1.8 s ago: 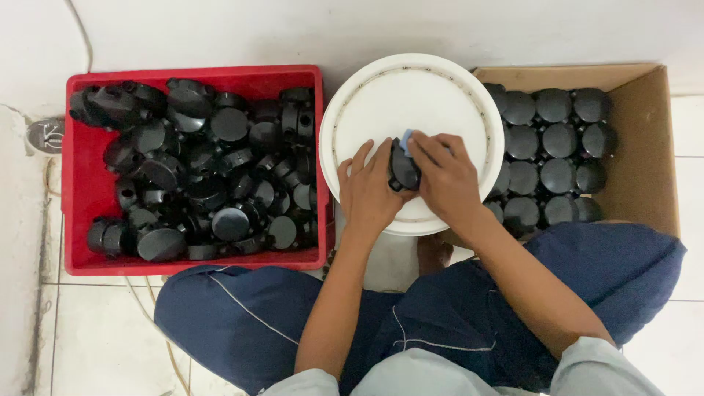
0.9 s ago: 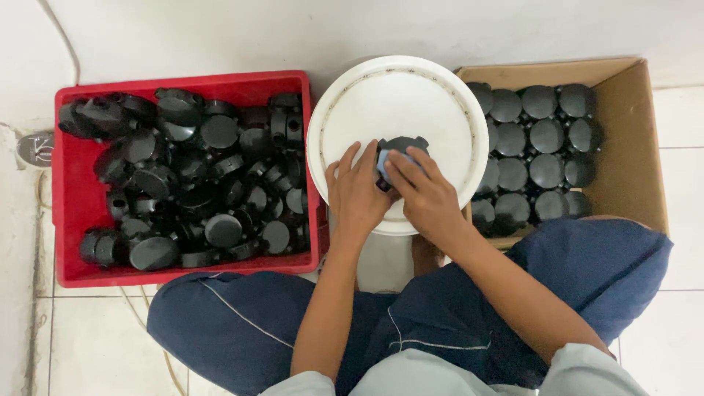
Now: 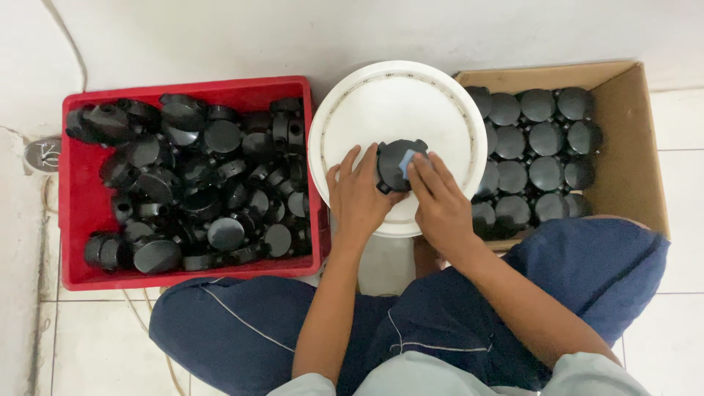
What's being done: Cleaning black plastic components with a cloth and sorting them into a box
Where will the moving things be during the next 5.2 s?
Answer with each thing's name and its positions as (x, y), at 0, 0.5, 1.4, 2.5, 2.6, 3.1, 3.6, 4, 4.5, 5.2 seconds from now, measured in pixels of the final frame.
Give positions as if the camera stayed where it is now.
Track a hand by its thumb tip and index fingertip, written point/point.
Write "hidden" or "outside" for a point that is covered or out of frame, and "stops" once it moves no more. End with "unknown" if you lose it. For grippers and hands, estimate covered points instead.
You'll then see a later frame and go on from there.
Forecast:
small blue cloth: (408, 163) (414, 154) (385, 154) (389, 151) (406, 138) (456, 159) (437, 176) (435, 174) (432, 185) (441, 189)
left hand: (404, 192)/(376, 145) (406, 194)/(375, 146) (397, 191)/(374, 145) (397, 192)/(376, 145) (404, 191)/(375, 145) (420, 196)/(395, 139) (416, 190)/(398, 155) (414, 190)/(396, 156) (410, 189)/(395, 161) (403, 191)/(394, 159)
right hand: (424, 185)/(408, 164) (430, 179)/(416, 157) (402, 173)/(386, 156) (406, 171)/(391, 155) (422, 167)/(409, 142) (471, 168)/(465, 145) (448, 186)/(439, 168) (446, 185)/(437, 169) (445, 187)/(439, 176) (460, 191)/(446, 179)

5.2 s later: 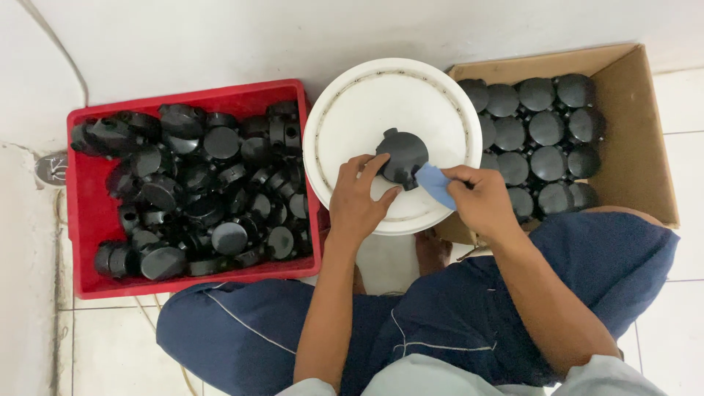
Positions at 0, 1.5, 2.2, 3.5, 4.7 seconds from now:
round black plastic junction box: (401, 157) (409, 159) (408, 165) (423, 173) (413, 173)
small blue cloth: (436, 185) (406, 152) (416, 146) (467, 173) (442, 164)
left hand: (397, 189)/(386, 158) (406, 177)/(392, 152) (409, 179)/(396, 152) (413, 187)/(418, 163) (413, 190)/(406, 160)
right hand: (454, 186)/(440, 175) (418, 167)/(404, 155) (434, 161)/(419, 146) (459, 176)/(455, 172) (455, 170)/(439, 154)

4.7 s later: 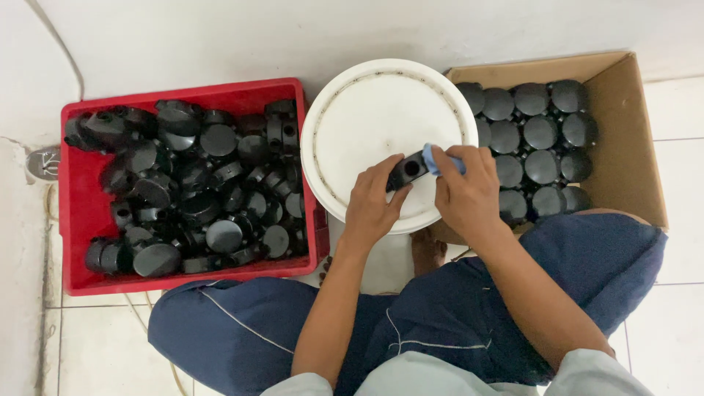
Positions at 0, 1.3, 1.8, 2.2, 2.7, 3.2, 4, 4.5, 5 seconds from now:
round black plastic junction box: (408, 169) (404, 168) (402, 172) (403, 170) (406, 163) (405, 172) (403, 157) (392, 161) (401, 160)
small blue cloth: (437, 161) (448, 171) (419, 161) (416, 162) (426, 166) (411, 158) (419, 172) (420, 181) (443, 181)
left hand: (408, 186)/(402, 157) (408, 180)/(409, 156) (411, 177)/(404, 153) (409, 176)/(405, 152) (404, 177)/(400, 148) (405, 180)/(404, 155) (399, 173)/(393, 149) (396, 173)/(404, 158) (402, 173)/(398, 150)
right hand: (450, 168)/(434, 151) (453, 172)/(435, 174) (423, 168)/(424, 154) (424, 167)/(420, 156) (431, 169)/(428, 160) (417, 162)/(411, 152) (425, 173)/(418, 163) (424, 183)/(419, 172) (438, 170)/(439, 173)

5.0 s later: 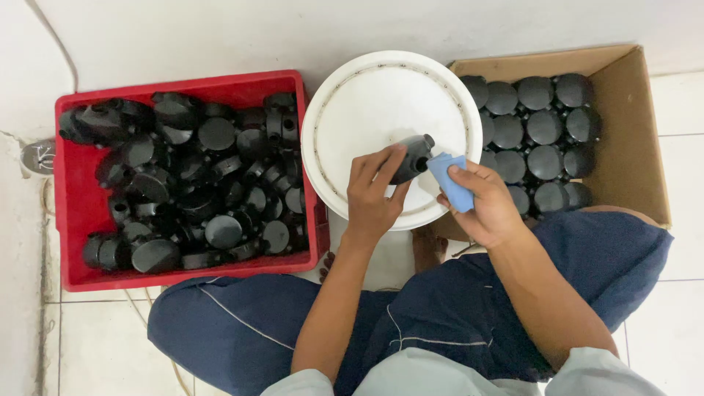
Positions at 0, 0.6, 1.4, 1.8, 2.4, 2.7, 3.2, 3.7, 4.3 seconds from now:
small blue cloth: (451, 180) (432, 163) (414, 171) (395, 176) (397, 180) (418, 143) (431, 155) (417, 171) (415, 169)
left hand: (408, 172)/(405, 148) (428, 197)/(396, 135) (419, 203)/(382, 134) (408, 195)/(367, 132) (403, 196)/(367, 131) (425, 207)/(378, 129) (423, 204)/(381, 127) (418, 203)/(374, 128) (419, 202)/(374, 129)
right hand: (446, 169)/(446, 172) (436, 159)/(446, 152) (425, 178)/(417, 172) (405, 183)/(397, 180) (406, 185)/(398, 183) (426, 150)/(422, 144) (439, 158)/(435, 154) (427, 177)/(422, 173) (422, 174)/(418, 166)

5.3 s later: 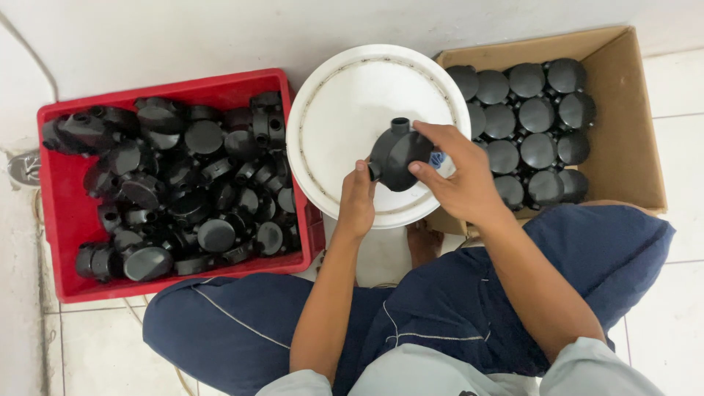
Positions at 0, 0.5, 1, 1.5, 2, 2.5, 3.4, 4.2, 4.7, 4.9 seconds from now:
round black plastic junction box: (400, 157) (514, 175) (507, 205) (482, 205) stops
round black plastic junction box: (216, 235) (216, 235) (216, 235) (216, 235) (216, 235) (216, 235) (216, 235) (216, 235) (220, 227) (227, 224)
left hand: (360, 161)/(389, 147) (504, 201)/(482, 169) (504, 220)/(472, 213) (490, 226)/(474, 223) (496, 218)/(464, 215) (502, 219)/(468, 221) (263, 208)/(254, 183) (179, 239)/(184, 250) (192, 227)/(199, 235) (213, 231)/(203, 230)
right hand: (410, 164)/(416, 125) (532, 167)/(550, 145) (513, 204)/(519, 191) (484, 201)/(495, 191) (485, 198)/(495, 186) (490, 199)/(502, 181) (354, 178)/(351, 160) (216, 245)/(227, 229) (227, 225)/(240, 218) (236, 218)/(244, 212)

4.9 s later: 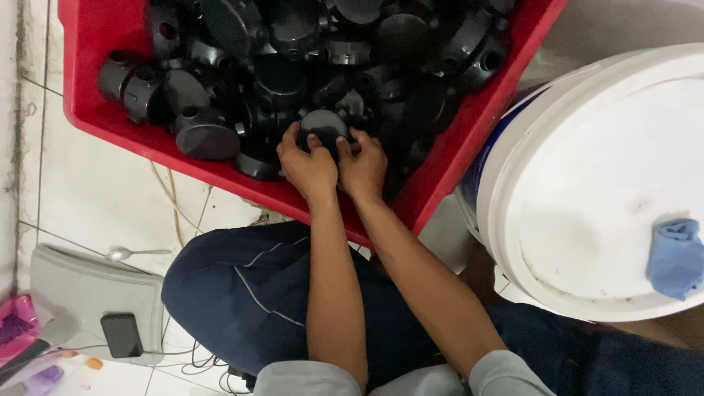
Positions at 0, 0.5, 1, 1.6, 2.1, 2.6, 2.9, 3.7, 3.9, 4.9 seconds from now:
small blue cloth: (674, 257) (674, 257) (674, 257) (667, 248) (672, 239) (625, 297) (620, 302) (615, 220) (657, 222) (614, 247)
round black plastic junction box: (322, 131) (396, 145) (674, 238) (635, 242) (690, 297) (686, 299) (686, 299) (638, 247) (634, 249) (646, 255)
left hand: (308, 138)/(293, 125) (370, 146)/(355, 132) (634, 277)/(659, 233) (589, 267)/(607, 257) (695, 362)/(703, 312) outside/(690, 329) outside/(695, 338) (602, 283)/(650, 211) (603, 282)/(651, 199) (600, 291)/(669, 202)
right hand: (342, 137)/(351, 129) (429, 166)/(439, 146) (701, 294)/outside (684, 306)/outside (687, 290)/outside (682, 337)/(694, 336) (662, 334)/(658, 321) (644, 291)/(647, 276) (675, 291)/(696, 278) (662, 329)/(661, 303)

